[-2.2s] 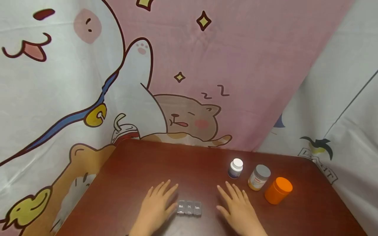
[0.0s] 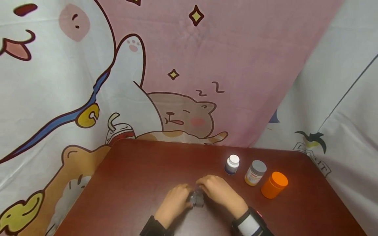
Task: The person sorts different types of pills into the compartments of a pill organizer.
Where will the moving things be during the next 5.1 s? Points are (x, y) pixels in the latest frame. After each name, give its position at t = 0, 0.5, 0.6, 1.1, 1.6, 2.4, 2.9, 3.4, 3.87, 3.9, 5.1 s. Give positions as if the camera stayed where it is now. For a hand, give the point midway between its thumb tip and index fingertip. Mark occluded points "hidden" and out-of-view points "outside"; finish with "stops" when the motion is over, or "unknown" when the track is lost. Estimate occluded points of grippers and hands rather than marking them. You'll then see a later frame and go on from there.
orange pill bottle: (272, 188) (272, 188) (272, 188) (272, 187) (273, 190) (227, 217) (210, 223) stops
orange bottle cap: (279, 179) (279, 179) (279, 179) (278, 177) (279, 181) (234, 208) (215, 218) (216, 215) stops
left hand: (191, 202) (187, 198) (185, 196) (187, 193) (188, 190) (211, 217) (215, 221) (219, 222) (218, 223) stops
right hand: (197, 187) (232, 177) (251, 173) (278, 180) (276, 182) (228, 208) (208, 221) (210, 218) (210, 219) (210, 219) (218, 218)

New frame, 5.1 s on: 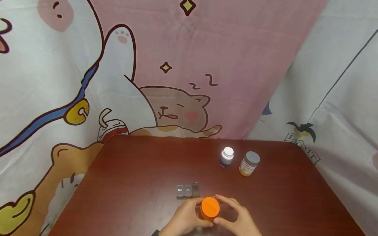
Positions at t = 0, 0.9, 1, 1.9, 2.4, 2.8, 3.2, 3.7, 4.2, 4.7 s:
right hand: (213, 210) (208, 210) (208, 208) (206, 212) (207, 209) (213, 211) (208, 212) (204, 211) (201, 214) (205, 212)

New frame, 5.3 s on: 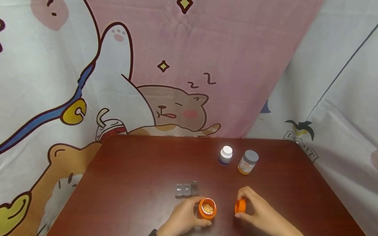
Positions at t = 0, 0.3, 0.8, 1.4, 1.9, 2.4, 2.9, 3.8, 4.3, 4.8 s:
orange pill bottle: (207, 210) (206, 210) (207, 211) (207, 211) (206, 206) (211, 191) (206, 188) (203, 187) stops
orange bottle cap: (240, 206) (251, 215) (259, 219) stops
left hand: (210, 215) (210, 214) (206, 212) (184, 191) stops
right hand: (236, 212) (250, 223) (259, 228) (214, 213) (205, 210) (208, 195) (204, 189) stops

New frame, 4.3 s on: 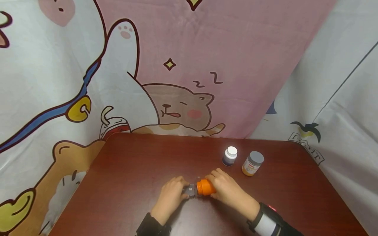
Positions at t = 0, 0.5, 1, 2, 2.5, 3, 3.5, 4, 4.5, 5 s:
orange pill bottle: (207, 187) (206, 187) (205, 186) (217, 191) (212, 214) (210, 218) stops
orange bottle cap: (265, 222) (265, 222) (265, 222) (265, 222) (265, 222) (265, 222) (262, 222) (263, 221) (237, 204) (217, 207)
left hand: (188, 194) (188, 194) (188, 194) (188, 194) (188, 194) (188, 192) (211, 219) (216, 224) (216, 222) (216, 220)
right hand: (207, 189) (208, 189) (206, 188) (216, 194) (208, 218) (209, 220) (248, 223) (257, 223) (238, 204) (220, 213)

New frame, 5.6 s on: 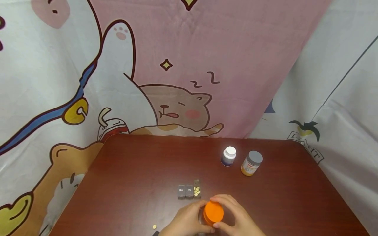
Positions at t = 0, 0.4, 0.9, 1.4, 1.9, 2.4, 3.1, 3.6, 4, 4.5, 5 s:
right hand: (212, 215) (208, 215) (214, 213) (215, 213) (212, 215) (211, 214) (212, 212) (209, 213) (214, 207) (210, 210) (207, 211)

